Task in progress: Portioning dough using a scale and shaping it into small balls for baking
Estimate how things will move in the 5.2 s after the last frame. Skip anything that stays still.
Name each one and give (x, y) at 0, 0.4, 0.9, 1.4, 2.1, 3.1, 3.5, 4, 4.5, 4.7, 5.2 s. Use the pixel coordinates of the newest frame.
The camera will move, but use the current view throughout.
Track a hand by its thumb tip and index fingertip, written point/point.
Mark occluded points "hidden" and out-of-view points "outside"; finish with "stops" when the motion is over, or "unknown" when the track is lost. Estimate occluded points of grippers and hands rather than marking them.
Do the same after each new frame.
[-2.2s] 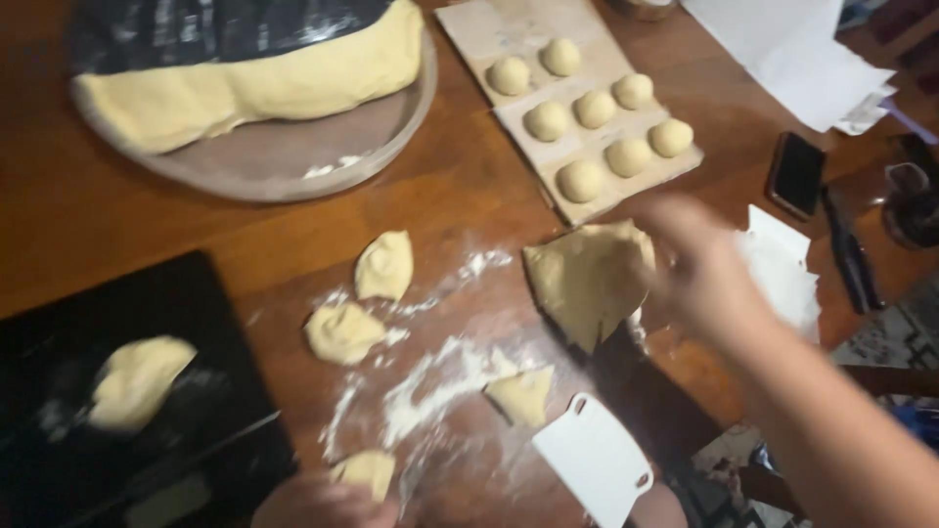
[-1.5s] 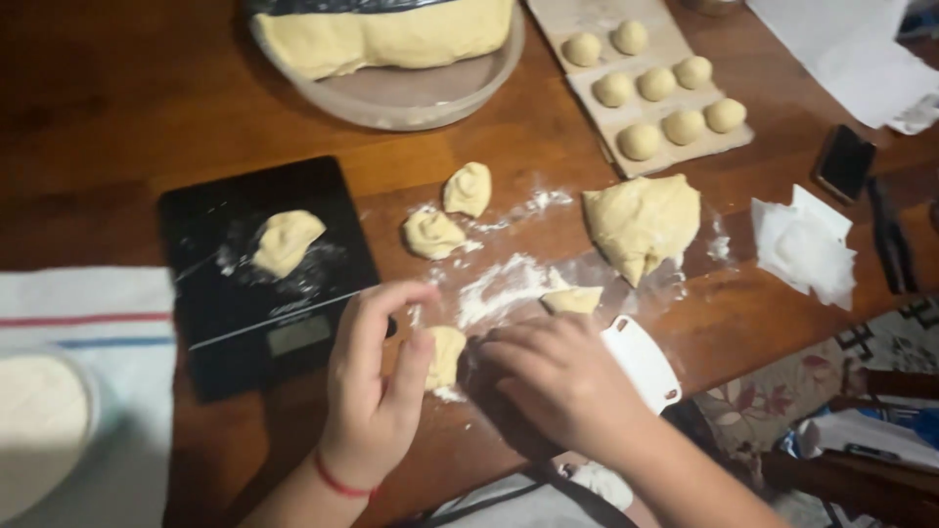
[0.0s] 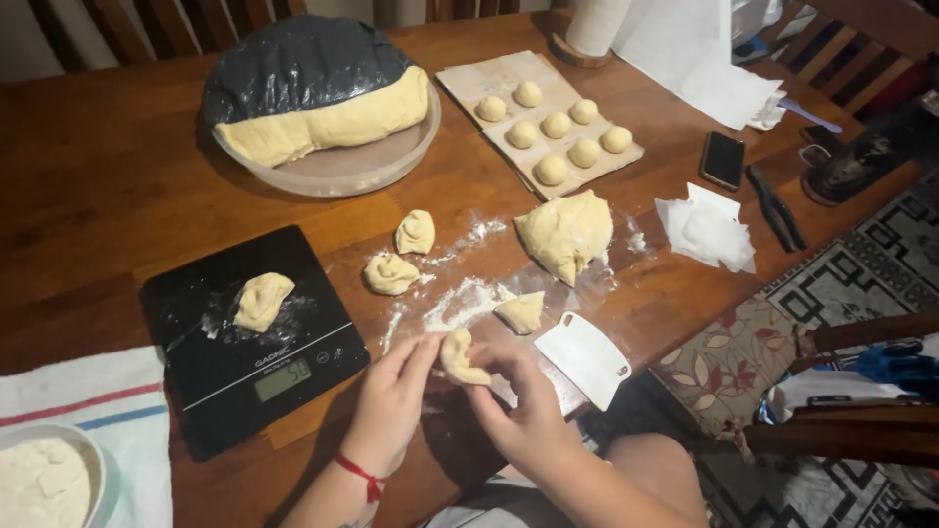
small yellow dough portion: (461, 359) (443, 354) (444, 362) (466, 358) (441, 368) (455, 352) (434, 372) (450, 377) (460, 383) stops
left hand: (433, 342)/(455, 333) (456, 366)/(466, 338) (459, 367)/(468, 346) (463, 366)/(447, 346) (452, 360)/(457, 323) (456, 363)/(448, 324) (451, 365)/(459, 343) (453, 356)/(470, 355) (464, 358)/(475, 361) (452, 351)/(470, 367) (443, 350)/(465, 362)
right hand: (471, 383)/(476, 359) (457, 401)/(476, 355) (463, 389)/(484, 354) (488, 366)/(491, 352) (475, 392)/(466, 363) (497, 369)/(498, 346) (472, 398)/(483, 349) (470, 406)/(482, 358) (470, 396)/(480, 364) (461, 406)/(467, 376) (456, 403)/(466, 368)

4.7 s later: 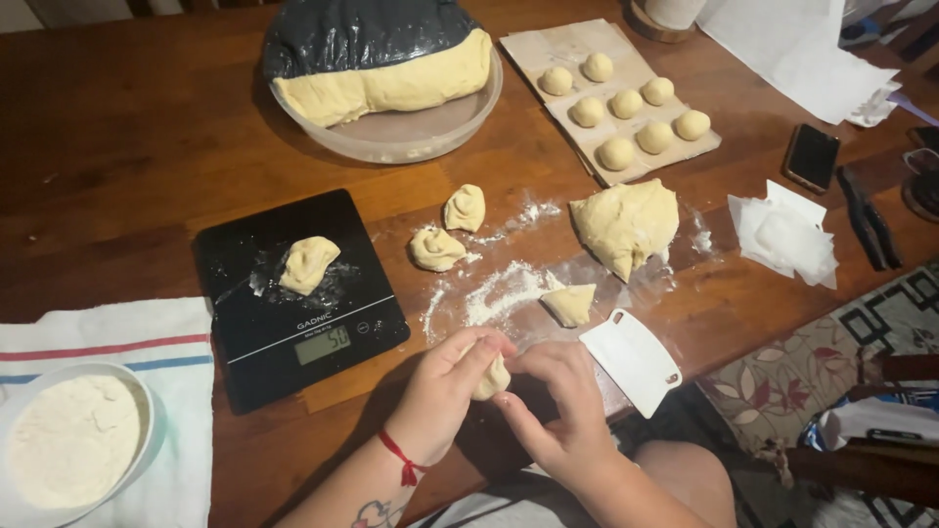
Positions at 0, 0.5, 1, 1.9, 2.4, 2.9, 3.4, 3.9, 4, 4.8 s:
small yellow dough portion: (490, 375) (488, 370) (477, 371) (496, 399) (494, 363) (497, 363) (501, 364) (443, 373) (447, 373) (473, 370)
left hand: (495, 338)/(511, 355) (485, 335)/(506, 350) (480, 339)/(501, 334) (505, 359)/(536, 366) (374, 317)/(432, 273) (399, 305)/(446, 283) (403, 307)/(453, 299) (385, 303)/(432, 295) (380, 305)/(426, 294) (397, 308)/(443, 303)
right hand: (501, 397)/(510, 367) (496, 393)/(509, 357) (499, 392)/(518, 345) (505, 373)/(468, 392) (492, 392)/(481, 343) (491, 368)/(464, 367) (495, 388)/(490, 352) (454, 402)/(433, 367) (417, 389)/(404, 343) (468, 378)/(455, 343)

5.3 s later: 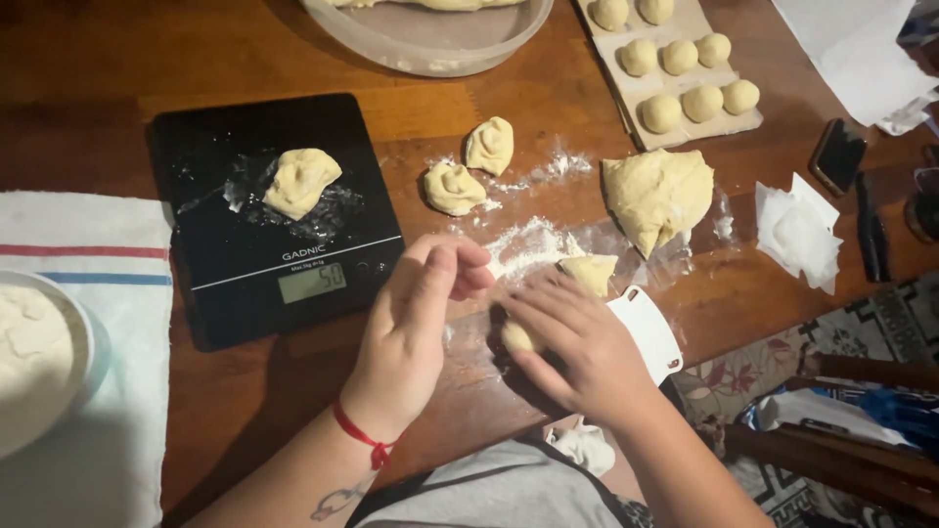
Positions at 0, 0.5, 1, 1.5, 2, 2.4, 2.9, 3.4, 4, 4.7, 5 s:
small yellow dough portion: (518, 337) (524, 332) (540, 346) (535, 330) (541, 345) (508, 319) (540, 325) (538, 325) (649, 13) outside outside
left hand: (442, 256)/(485, 266) (452, 260)/(492, 272) (460, 266)/(498, 276) (451, 261)/(494, 277) (459, 267)/(499, 280) (461, 268)/(498, 281) (454, 260)/(493, 272) (445, 262)/(484, 284) (427, 237)/(463, 261) (391, 232)/(423, 251) (424, 204)/(456, 230)
right hand: (511, 351)/(504, 302) (503, 356)/(516, 284) (555, 361)/(550, 316) (522, 345)/(525, 296) (552, 362)/(560, 320) (475, 336)/(489, 272) (547, 359)/(555, 306) (539, 339)/(524, 294) (641, 33)/outside outside outside

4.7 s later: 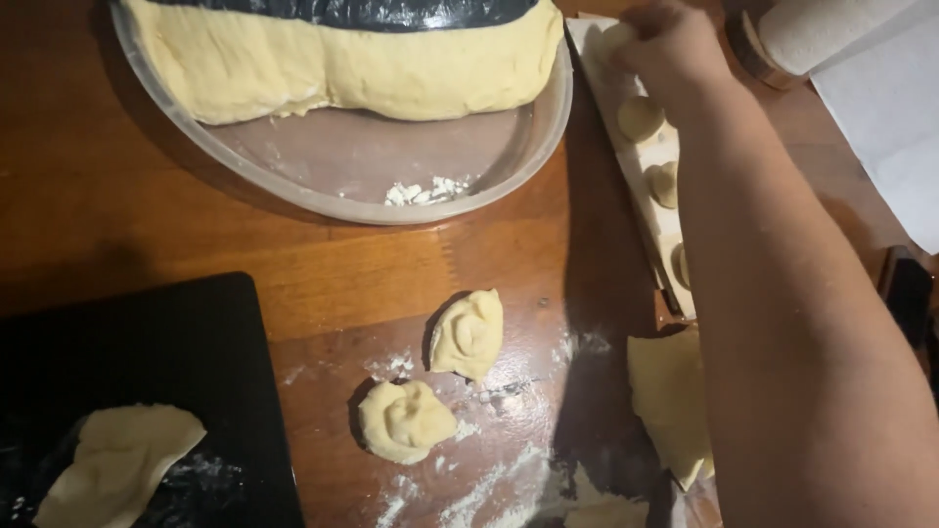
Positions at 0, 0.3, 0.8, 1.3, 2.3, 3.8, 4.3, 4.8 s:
small yellow dough portion: (405, 419) (405, 419) (405, 419) (409, 433) outside outside outside outside
left hand: (323, 435)/(373, 440) (344, 516)/(408, 500) outside outside outside outside outside outside
right hand: (623, 56)/(615, 29) (742, 20)/outside outside/(528, 499) (415, 527)/(404, 484) outside outside outside outside

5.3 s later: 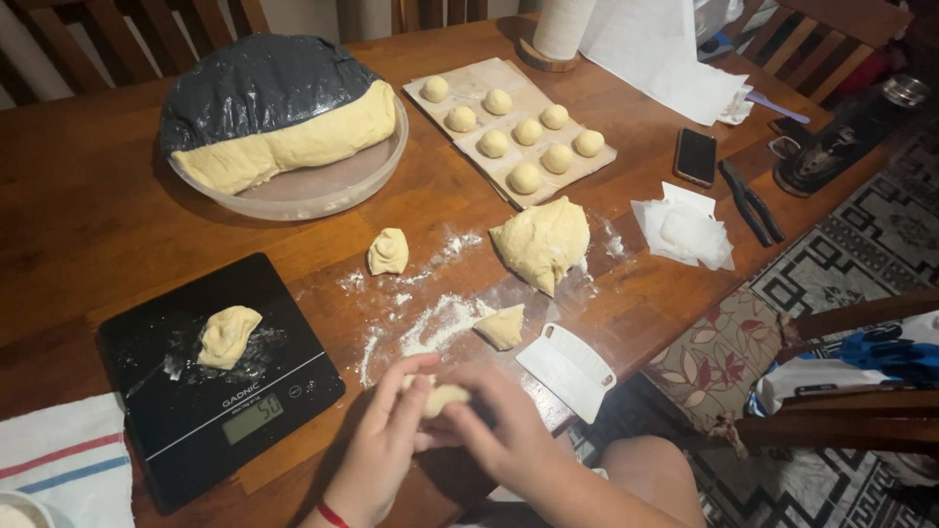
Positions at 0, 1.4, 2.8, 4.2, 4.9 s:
small yellow dough portion: (439, 397) (419, 400) (411, 418) (455, 403) (441, 408)
left hand: (423, 381)/(441, 361) (420, 380)/(442, 380) (407, 381)/(435, 390) (300, 410)/(340, 325) (307, 385)/(355, 339)
right hand: (451, 404)/(437, 381) (436, 428)/(438, 391) (424, 430)/(444, 383) (463, 421)/(456, 377) (455, 433)/(437, 379)

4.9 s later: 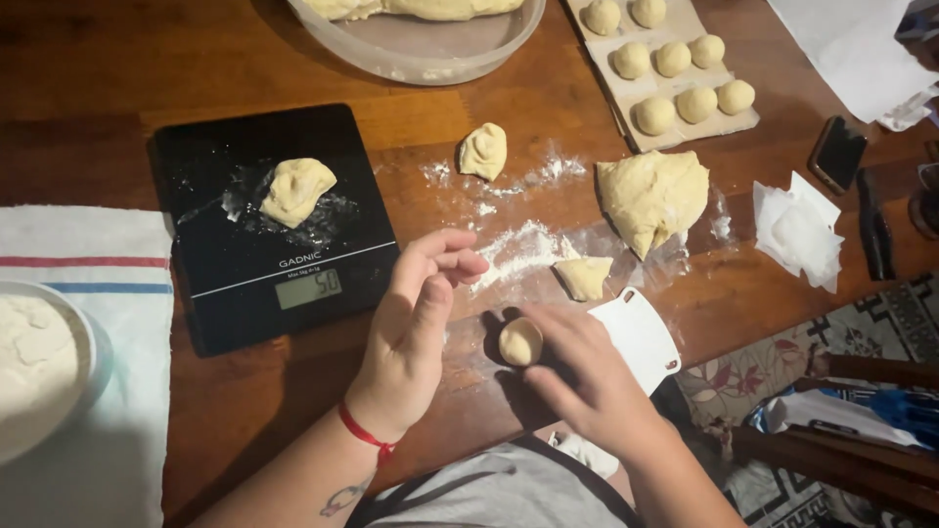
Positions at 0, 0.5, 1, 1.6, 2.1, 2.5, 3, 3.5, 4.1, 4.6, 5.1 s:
small yellow dough portion: (519, 342) hidden hidden hidden hidden (552, 353) (539, 360) (543, 341) (529, 330) (506, 331) (505, 320)
left hand: (433, 285)/(470, 242) (426, 282)/(465, 242) (437, 281)/(478, 254) (471, 293)/(502, 282) (498, 299)/(508, 288) (503, 300)/(513, 289) (502, 303)/(511, 291) (501, 302)/(512, 290) (498, 299)/(510, 288) (495, 296)/(504, 287) (492, 293)/(503, 283)
right hand: (529, 372)/(523, 311) (453, 384)/(435, 334) (447, 406)/(430, 365) (454, 421)/(443, 382) (500, 438)/(480, 401) (535, 382)/(544, 327) (537, 406)/(546, 345) (562, 358)/(551, 316) (526, 356)/(532, 309) (513, 368)/(521, 314) (496, 345)/(505, 291)

